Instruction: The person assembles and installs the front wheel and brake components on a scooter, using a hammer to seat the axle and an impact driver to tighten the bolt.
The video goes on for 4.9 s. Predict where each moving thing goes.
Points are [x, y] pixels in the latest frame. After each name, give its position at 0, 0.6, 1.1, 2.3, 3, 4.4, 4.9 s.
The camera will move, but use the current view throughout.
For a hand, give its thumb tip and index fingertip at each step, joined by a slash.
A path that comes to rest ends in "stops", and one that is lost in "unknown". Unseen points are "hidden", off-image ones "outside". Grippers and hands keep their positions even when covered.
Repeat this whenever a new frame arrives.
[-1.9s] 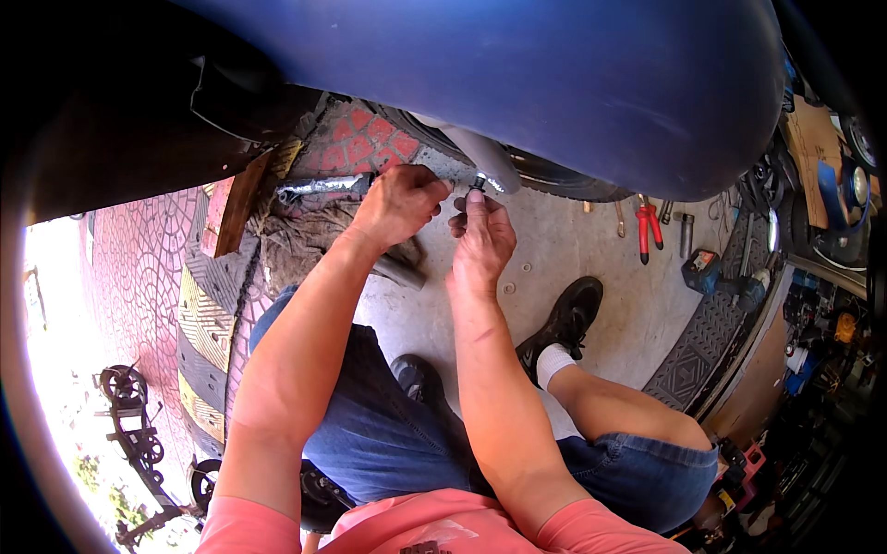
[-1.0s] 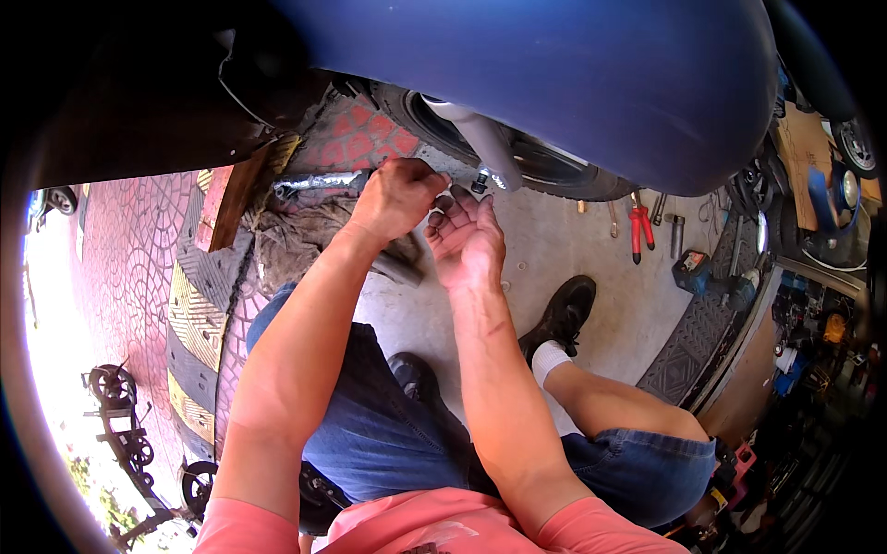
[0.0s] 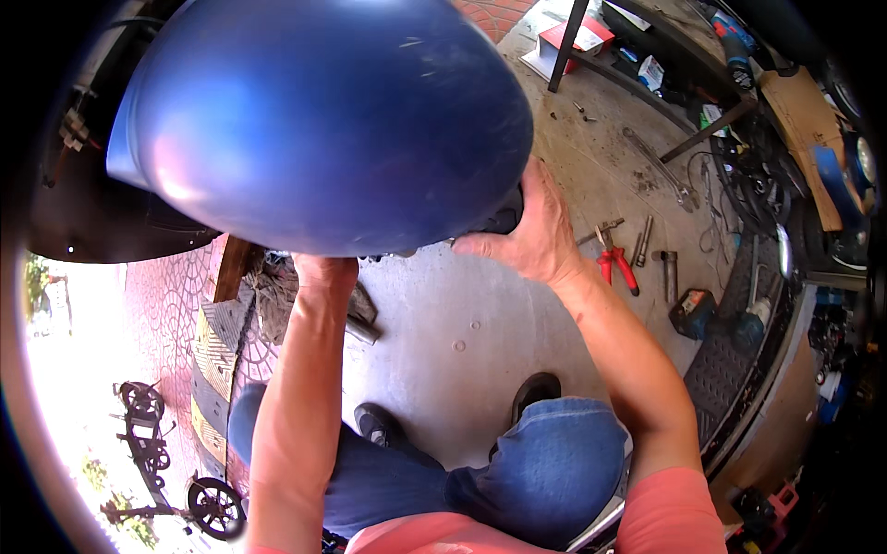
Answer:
cordless impact driver: [718, 321] [718, 321] [718, 321] [722, 312] [639, 395] [649, 388] [626, 354]
scooter front wheel with black tire: [499, 219] [483, 209] [493, 204] [398, 179] stops
blue front fender: [326, 125] [330, 146] [344, 141] [258, 123] stops
dark metal socket: hidden hidden hidden [764, 272] [662, 335] [576, 314] [576, 314]
shiny steel socket: [640, 248] [640, 248] [640, 248] [640, 248] [640, 248] [646, 248] [581, 293]
left hand: [327, 192]/[329, 179] [325, 196]/[333, 186] [320, 205]/[338, 200] [422, 299]/[425, 314] [672, 334]/[660, 348] [646, 260]/[644, 248] [575, 275]/[581, 285]
right hand: [457, 245]/[501, 161] [466, 243]/[501, 163] [466, 239]/[503, 162] [720, 301]/[731, 304] [620, 393]/[625, 386] [622, 394]/[633, 378] [602, 360]/[611, 346]

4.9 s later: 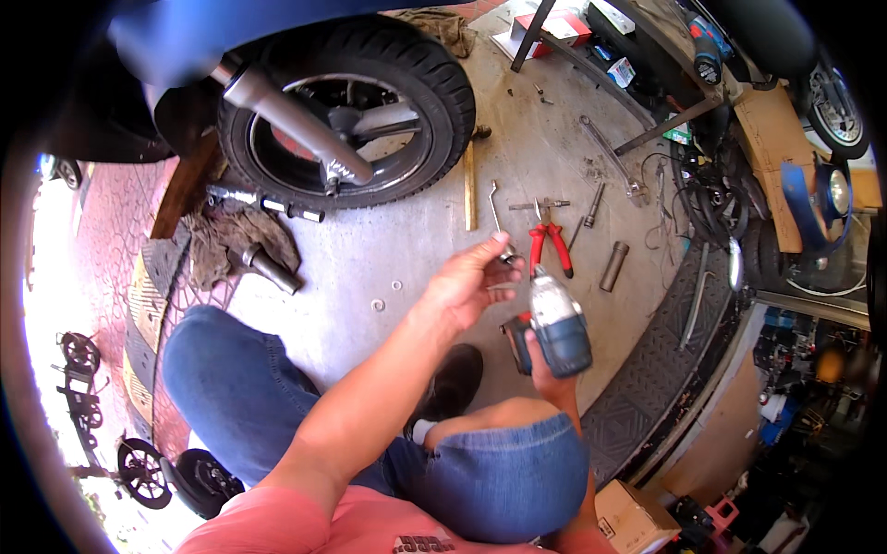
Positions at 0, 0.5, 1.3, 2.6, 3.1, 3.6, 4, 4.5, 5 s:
cordless impact driver: [553, 330] [419, 316] [291, 288] [313, 277] [304, 276] [282, 283] [266, 301] [265, 282] [283, 281]
scooter front wheel with black tire: [346, 118] [346, 118] [346, 118] [367, 109] [358, 110] [349, 117] [340, 119] [371, 222] [369, 198]
blue front fender: [222, 28] [222, 28] [222, 28] [222, 28] [222, 28] outside outside [263, 127] [266, 126]
shiny steel socket: [509, 256] [410, 246] [351, 191] [361, 185] [353, 185] [342, 189] [331, 191] [310, 181] [293, 174]
left hand: [505, 237]/[510, 250] [396, 223]/[410, 242] [348, 195]/[372, 206] [400, 267]/[390, 257] [396, 266]/[389, 254] [389, 260]/[381, 255] [369, 265]/[364, 251] [291, 225]/[297, 230] [299, 215]/[301, 229]
right hand: [527, 337]/[539, 323] [451, 313]/[457, 295] [392, 280]/[400, 243] [443, 13]/[470, 14] [431, 14]/[448, 11] [417, 23]/[443, 17] [398, 31]/[437, 21] [322, 165]/[367, 116] [386, 127]/[432, 119]

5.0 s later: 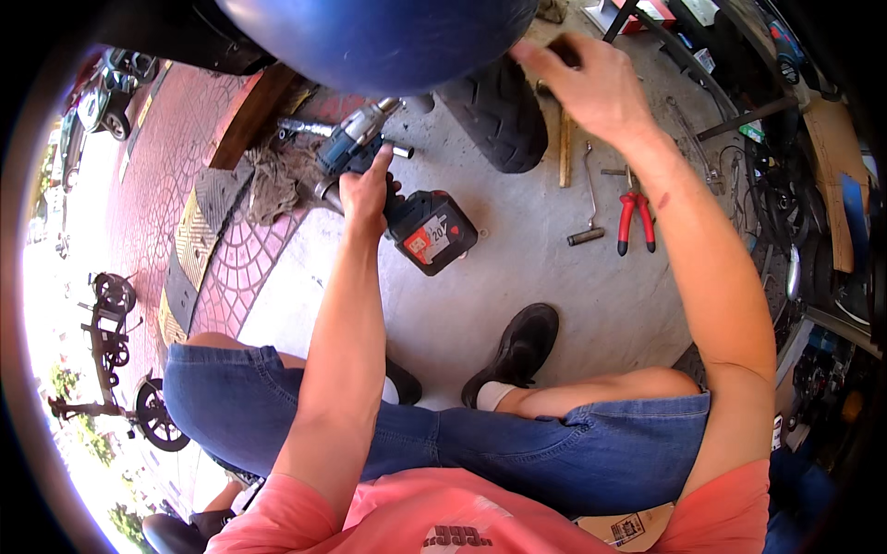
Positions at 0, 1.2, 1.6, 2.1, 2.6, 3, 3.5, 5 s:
cordless impact driver: [388, 194] [389, 191] [391, 188] [391, 185] [391, 190] [388, 201] [393, 212] [387, 203]
scooter front wheel with black tire: [496, 118] [496, 118] [484, 123] [484, 118] [491, 118] [490, 108] [484, 97] [480, 91]
blue front fender: [381, 39] [381, 39] [508, 46] [505, 41] [492, 48] [390, 61] [346, 11] outside
shiny steel socket: [388, 105] [401, 99] [404, 95] [404, 95] [405, 97] hidden hidden hidden
right hand: [522, 55]/[555, 62] [573, 111]/[582, 91] [474, 138]/[510, 48] [479, 129]/[503, 54] [482, 135]/[513, 42] [470, 139]/[510, 44] [464, 146]/[510, 57] [474, 160]/[514, 81]

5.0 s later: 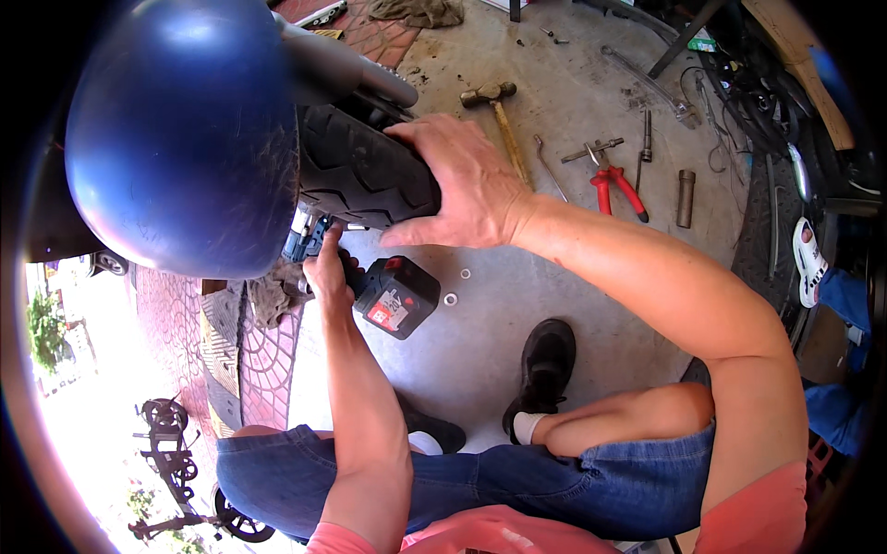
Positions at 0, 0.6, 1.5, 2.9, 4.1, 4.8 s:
cordless impact driver: [363, 280] [363, 278] [370, 280] [391, 296] [354, 233] [351, 232]
scooter front wheel with black tire: [363, 169] [402, 184] stops
silver combination wrench: [549, 166] [549, 166] [516, 125] [405, 76] hidden hidden
right hand: [397, 233]/[401, 132] [604, 163]/[613, 159] [534, 149]/[543, 161] [458, 108]/[464, 108] [478, 87]/[485, 93] [477, 88]/[487, 95]

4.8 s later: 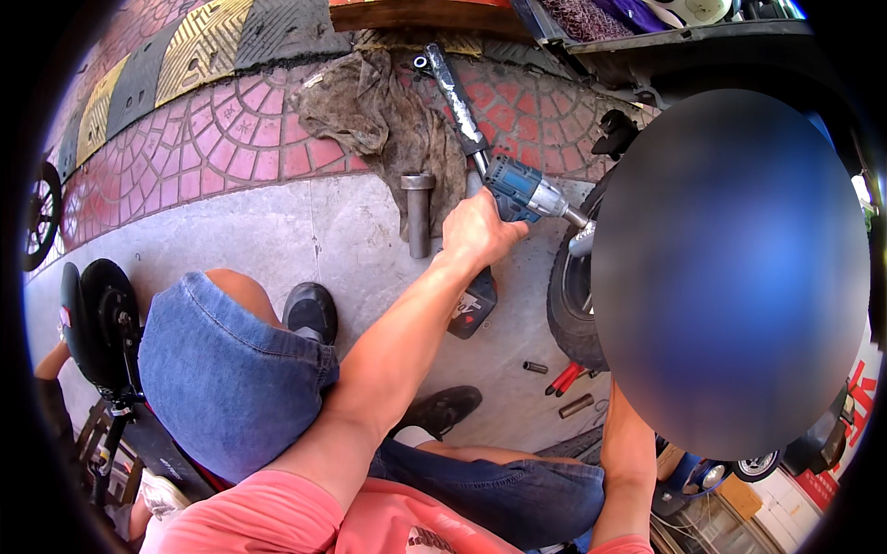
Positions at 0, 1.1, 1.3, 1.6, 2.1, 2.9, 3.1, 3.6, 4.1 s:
cordless impact driver: [499, 222] [504, 222] [504, 223] [492, 234] [465, 314] [566, 442] [595, 452] [613, 434] [616, 434]
scooter front wheel with black tire: [575, 284] [575, 284] [575, 284] [575, 284] [575, 284] [575, 284] [575, 284] [596, 309] [640, 260]
blue front fender: [748, 263] [748, 263] [748, 263] [748, 263] [748, 263] [748, 263] [748, 263] [676, 304] [731, 310]
shiny steel socket: [577, 217] [575, 216] [573, 215] [569, 215] [542, 259] [549, 470] [585, 497] hidden hidden
left hand: [521, 229]/[491, 212] [521, 229]/[491, 211] [519, 230]/[488, 212] [517, 232]/[489, 234] [497, 278]/[489, 273] [541, 439]/[551, 415] [558, 400]/[552, 385] [582, 355]/[576, 308] [643, 378]/[637, 314]
right hand: [631, 291]/[622, 289] [627, 290]/[616, 289] [626, 289]/[615, 288] [622, 289]/[611, 288] [608, 297]/[597, 297] [566, 441]/[579, 419] [604, 464]/[619, 450] [624, 438]/[629, 438] [628, 442]/[645, 449]

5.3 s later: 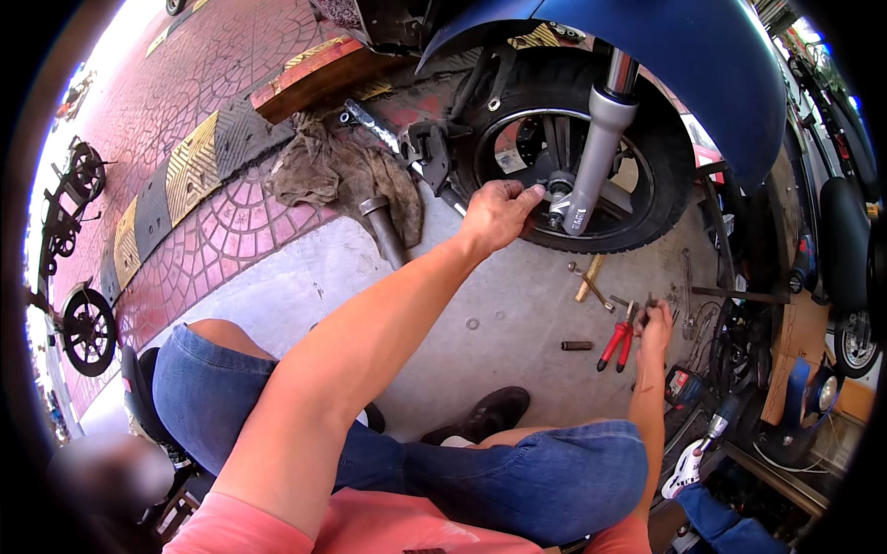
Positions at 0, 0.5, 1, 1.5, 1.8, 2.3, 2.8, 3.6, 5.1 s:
blue front fender: [665, 48] [662, 24] [662, 24] [662, 24] [662, 24] [667, 30] [672, 36] [677, 36] [576, 108]
black brake caliper: [427, 152] [427, 152] [427, 152] [427, 152] [427, 152] [427, 152] [434, 139] [429, 134] hidden
left hand: [546, 188]/[534, 216] [557, 192]/[541, 209] [560, 193]/[543, 206] [562, 194]/[545, 204] [547, 199]/[534, 209] [514, 293]/[507, 292] [458, 172]/[416, 117] [449, 181]/[416, 160] [352, 140]/[338, 131]
right hand: [653, 309]/[650, 308] [602, 218]/[596, 212] [606, 218]/[599, 216] [606, 217]/[599, 216] [611, 270]/[606, 272] [701, 213]/[689, 204] [684, 178]/[688, 164] [679, 197]/[697, 183] [676, 189]/[680, 191]

